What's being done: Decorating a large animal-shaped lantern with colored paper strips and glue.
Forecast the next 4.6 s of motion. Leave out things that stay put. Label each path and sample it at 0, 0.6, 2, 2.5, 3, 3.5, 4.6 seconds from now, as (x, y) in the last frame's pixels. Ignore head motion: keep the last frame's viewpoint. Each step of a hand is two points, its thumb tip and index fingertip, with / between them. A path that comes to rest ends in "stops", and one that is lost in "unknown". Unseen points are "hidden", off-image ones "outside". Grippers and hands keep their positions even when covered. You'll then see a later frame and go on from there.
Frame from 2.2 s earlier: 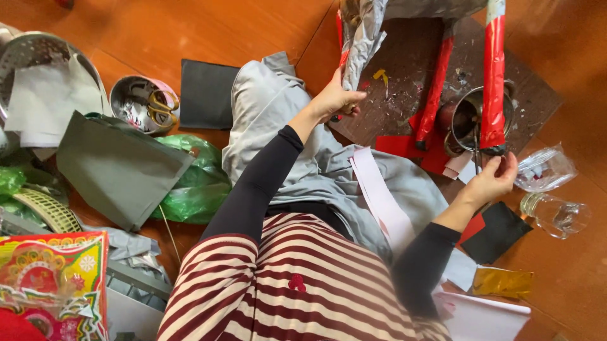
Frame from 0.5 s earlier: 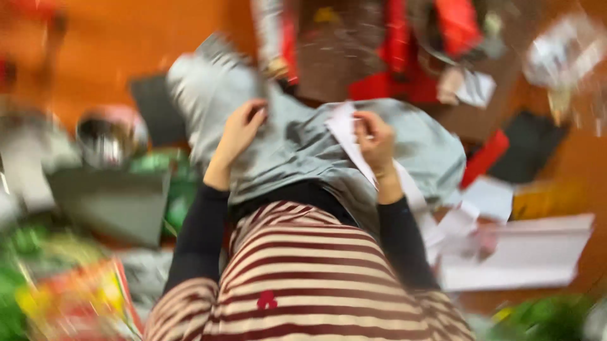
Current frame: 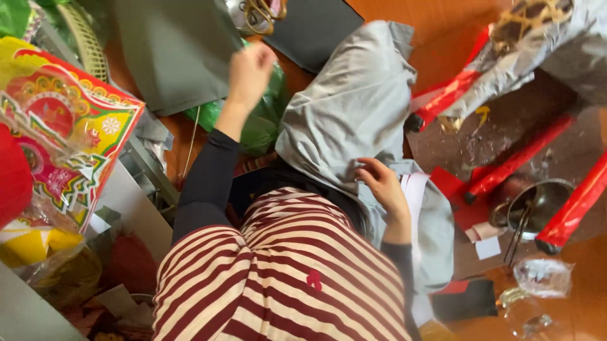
stack of gray-green paper sheets: (178, 52) (199, 77) (350, 122) (354, 111) (362, 95) (349, 88) (351, 117)
left hand: (272, 55)/(271, 56) (160, 24)/(158, 14) (386, 42)/(389, 39) (400, 41)/(395, 39) (391, 99)/(398, 77) (344, 132)/(346, 128) (341, 159)/(347, 142)
right hand: (358, 173)/(353, 163) (356, 164)/(353, 153) (403, 152)/(399, 151) (408, 137)/(417, 137) (423, 121)/(443, 110) (361, 130)/(361, 119) outside

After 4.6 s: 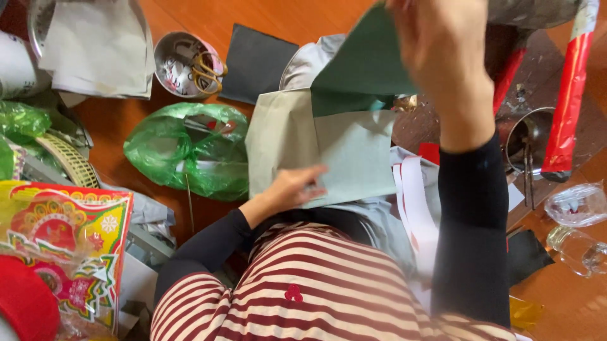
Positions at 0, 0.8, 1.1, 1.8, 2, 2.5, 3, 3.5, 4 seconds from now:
stack of gray-green paper sheets: (318, 147) (353, 153) (348, 153) (336, 169) (332, 176) (336, 175) (345, 169) (360, 164) (209, 168)
torn piece of green paper: hidden hidden hidden hidden hidden hidden hidden (404, 193) (458, 166)
left hand: (321, 185)/(321, 168) (350, 108)/(347, 104) (354, 110)/(352, 106) (356, 134)/(347, 129) (367, 152)/(369, 134) (369, 153)/(359, 144) (366, 170)/(359, 164) (356, 171)/(357, 159) (206, 163)/(209, 152)
right hand: (399, 26)/(396, 29) (547, 1)/(541, 7) (555, 2)/(551, 16) (365, 117)/(370, 119) (359, 130)/(368, 130) (384, 122)/(395, 113) (383, 164)/(382, 163) (411, 178)/(405, 163) (501, 147)/(505, 137)

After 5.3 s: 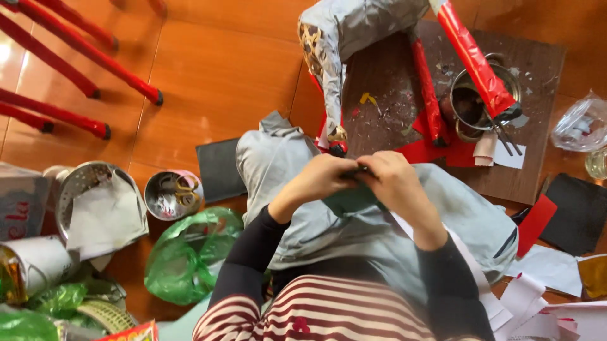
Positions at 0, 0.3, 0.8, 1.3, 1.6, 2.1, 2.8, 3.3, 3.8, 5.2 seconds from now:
animal-shaped bamboo lantern: (370, 19) (370, 19) outside outside outside (334, 3) (319, 26) (317, 33) (314, 30) (355, 2)
torn piece of green paper: (353, 194) (329, 141) (321, 106) (320, 110) (316, 112) (315, 98) (333, 105) (335, 118) (331, 111) (332, 93)
left hand: (352, 187)/(352, 176) (319, 105)/(320, 105) (325, 58)/(315, 64) (322, 55)/(309, 49) (317, 51)/(301, 37) (325, 95)/(318, 80) (326, 95)/(333, 89) (327, 97)/(333, 88) (327, 102)/(333, 95) (324, 98)/(342, 111)
right hand: (360, 175)/(361, 155) (353, 108)/(356, 107) (330, 78)/(335, 55) (317, 69)/(334, 50) (318, 76)/(338, 62) (331, 73)/(330, 75) (358, 108)/(350, 100) (340, 155)/(341, 151) (331, 131)/(336, 121) (322, 144)/(327, 126)

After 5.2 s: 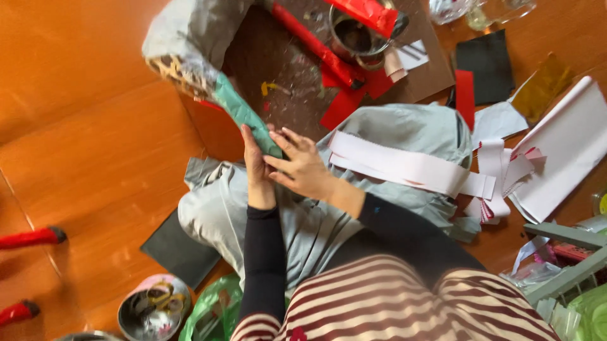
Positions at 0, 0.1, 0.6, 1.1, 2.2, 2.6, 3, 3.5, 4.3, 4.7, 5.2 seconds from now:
animal-shaped bamboo lantern: (204, 28) (189, 45) (194, 82) (199, 86) (197, 86) (197, 86) (198, 87) (197, 86) (202, 78) (200, 79) (193, 72)
torn piece of green paper: (247, 118) (244, 120) (253, 130) (254, 127) (244, 126) (242, 122) (233, 114) (233, 113) (237, 107) (231, 106) (247, 114)
left hand: (242, 126)/(266, 125) (241, 126)/(267, 129) (238, 125)/(260, 128) (237, 124)/(254, 123) (242, 128)/(246, 113) (245, 130)/(248, 115) (235, 133)/(251, 115) (234, 134)/(246, 115) (239, 133)/(246, 117) (232, 130)/(246, 108) (242, 128)/(253, 114)
right hand: (274, 171)/(266, 152) (288, 160)/(281, 149) (298, 161)/(301, 162) (308, 147)/(300, 142) (263, 139)/(247, 129) (257, 143)/(244, 128) (233, 137)/(233, 101) (228, 126)/(227, 77) (235, 121)/(234, 75) (223, 118)/(224, 72) (244, 106)/(237, 75)

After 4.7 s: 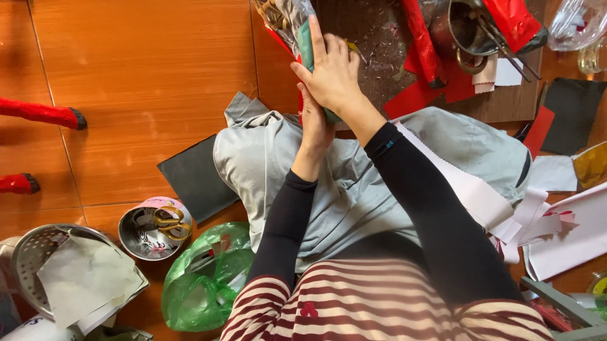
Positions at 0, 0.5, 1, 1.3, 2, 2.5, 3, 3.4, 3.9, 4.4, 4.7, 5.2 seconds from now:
animal-shaped bamboo lantern: (286, 14) (284, 3) outside outside outside outside outside outside outside outside stops
torn piece of green paper: (309, 59) (320, 73) (311, 75) (309, 93) (311, 102) (304, 92) (312, 90) (307, 95) (317, 98) (296, 104) stops
black paper sheet: (572, 116) (572, 116) (572, 116) (572, 116) (572, 116) (572, 116) (572, 116) (572, 116) (557, 144) (544, 123) (571, 123) (412, 157)
left hand: (300, 84)/(321, 66) (308, 86)/(325, 76) (305, 104)/(326, 87) (308, 126)/(318, 105) (322, 114)/(317, 109) (299, 100)/(307, 99) (305, 100)/(312, 101) (299, 103)/(311, 107) (306, 103)/(318, 98) (331, 159)/(342, 166) (365, 215)/(362, 222) (376, 214)/(374, 175)
right hand: (294, 68)/(317, 17) (331, 65)/(337, 27) (316, 109)/(329, 71) (300, 108)/(314, 60) (437, 275)/(398, 243) outside (542, 166)/(544, 161) (539, 159)/(551, 154) (540, 162)/(542, 161) (567, 140)/(567, 139) outside/(606, 141) (413, 197)/(408, 189)

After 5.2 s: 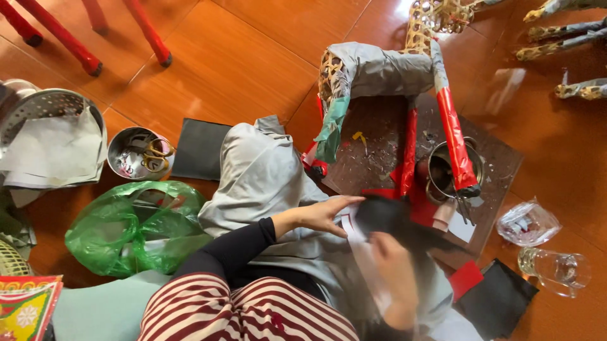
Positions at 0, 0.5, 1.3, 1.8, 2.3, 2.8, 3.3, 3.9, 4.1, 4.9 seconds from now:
animal-shaped bamboo lantern: (384, 72) (384, 72) (384, 72) (384, 72) (384, 72) (384, 72) (384, 72) (384, 72) (384, 72) (357, 99)
torn piece of green paper: (332, 128) (332, 128) (332, 128) (332, 128) (332, 128) (332, 128) (332, 128) (332, 128) (332, 128) (361, 117)
black paper sheet: (394, 225) (347, 219) (330, 212) (330, 215) (333, 209) (339, 188) (343, 191) (340, 178) (336, 161) (348, 162)
black paper sheet: hidden (358, 229) (449, 269) (492, 295) (483, 289) (493, 283) stops
left hand: (345, 235)/(361, 206) (333, 206)/(338, 206) (324, 190)/(326, 188) (323, 193)/(325, 191) (326, 196)/(330, 190) (327, 188)/(330, 178) (322, 176)/(329, 171) (317, 158)/(333, 164) (320, 153)/(335, 156) (342, 145)/(351, 152)
right hand: (380, 240)/(379, 233) (379, 237)/(380, 213) (473, 288)/(500, 280) (510, 315)/(517, 306) (493, 289)/(510, 291) (361, 199)/(362, 190) (362, 186)/(361, 177) (367, 193)/(374, 159) (348, 174)/(347, 167) (356, 135)/(363, 136)

